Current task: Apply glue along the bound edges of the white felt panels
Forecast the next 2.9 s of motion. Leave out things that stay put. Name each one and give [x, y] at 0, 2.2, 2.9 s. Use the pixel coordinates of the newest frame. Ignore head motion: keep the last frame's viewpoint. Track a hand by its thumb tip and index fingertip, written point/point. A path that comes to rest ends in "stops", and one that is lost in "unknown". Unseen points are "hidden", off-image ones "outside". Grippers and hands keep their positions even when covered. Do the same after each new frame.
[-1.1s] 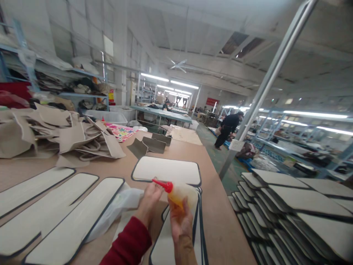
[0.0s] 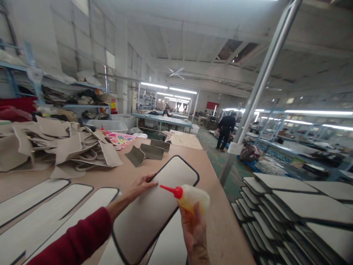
glue squeeze bottle with red nozzle: [192, 199] [243, 214] [237, 213]
white felt panel with dark binding: [154, 208] [112, 224] [118, 226]
left hand: [159, 185]/[163, 177] [134, 188]/[147, 187] [136, 190]/[150, 186]
right hand: [199, 202]/[195, 193] [243, 219]/[254, 197] [236, 218]/[250, 199]

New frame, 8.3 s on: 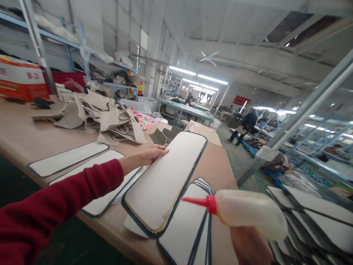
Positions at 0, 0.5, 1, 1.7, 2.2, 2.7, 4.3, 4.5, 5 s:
glue squeeze bottle with red nozzle: hidden [258, 183] [256, 207] [233, 196] [204, 165] [160, 170] [65, 205] [39, 202] outside
white felt panel with dark binding: [167, 180] [165, 190] [177, 182] [181, 201] [151, 190] [114, 183] outside outside outside
left hand: [173, 153]/[174, 153] [178, 157]/[179, 156] [180, 158]/[176, 154] [189, 170]/[185, 162] [159, 161]/[160, 155] [123, 154]/[129, 151] outside outside outside

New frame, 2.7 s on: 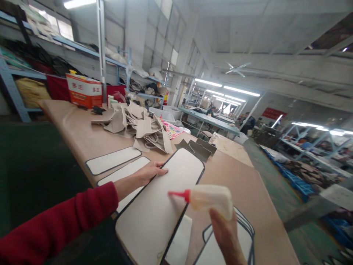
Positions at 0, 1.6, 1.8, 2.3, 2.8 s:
glue squeeze bottle with red nozzle: [210, 199] [134, 229] [113, 220] [58, 199] [28, 186]
white felt panel with dark binding: [163, 204] [44, 203] [44, 185] [19, 162] [1, 145]
left hand: [173, 173]/[173, 168] [32, 173]/[42, 168] [20, 155]/[34, 156] outside outside
right hand: [211, 205]/[217, 193] [118, 244]/[144, 216] [102, 222]/[133, 197] [44, 200]/[85, 179] [8, 191]/[49, 179]

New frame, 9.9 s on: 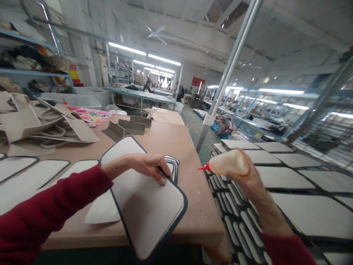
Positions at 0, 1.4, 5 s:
glue squeeze bottle with red nozzle: [227, 164] [220, 172] [236, 198]
white felt panel with dark binding: [142, 195] [129, 211] [117, 201]
left hand: [166, 189]/[171, 188] [155, 207]/[164, 204] [147, 161]/[151, 164]
right hand: [233, 170]/[242, 149] [227, 178]/[216, 151] [231, 203]/[252, 186]

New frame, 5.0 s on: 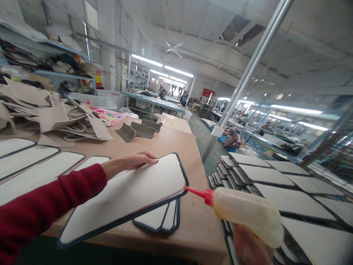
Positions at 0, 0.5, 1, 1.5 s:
glue squeeze bottle with red nozzle: [244, 212] [239, 207] [229, 201] [223, 191]
white felt panel with dark binding: [130, 197] [135, 204] [131, 205] [130, 205]
left hand: [160, 163]/[162, 167] [158, 165]/[161, 169] [156, 163]/[157, 168] [154, 163]/[154, 167]
right hand: [239, 216]/[262, 202] [236, 210]/[259, 197] [225, 205]/[245, 191] [220, 194]/[235, 182]

